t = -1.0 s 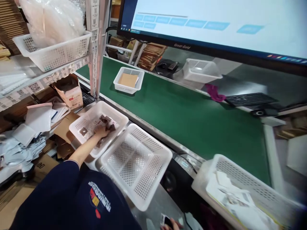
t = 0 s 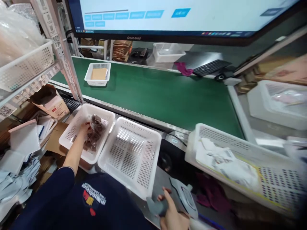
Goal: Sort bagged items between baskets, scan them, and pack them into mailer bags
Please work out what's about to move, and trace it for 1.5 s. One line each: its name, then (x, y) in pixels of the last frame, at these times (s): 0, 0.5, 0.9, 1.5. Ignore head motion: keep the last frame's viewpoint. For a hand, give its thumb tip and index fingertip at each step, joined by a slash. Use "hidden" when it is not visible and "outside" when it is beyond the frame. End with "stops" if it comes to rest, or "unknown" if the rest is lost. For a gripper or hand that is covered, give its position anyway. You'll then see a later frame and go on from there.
gray handheld barcode scanner: (157, 206) (153, 207) (152, 207) (140, 172)
right hand: (160, 188)/(168, 190) (158, 187)/(163, 188) (157, 188)/(159, 188) (138, 180)/(140, 174)

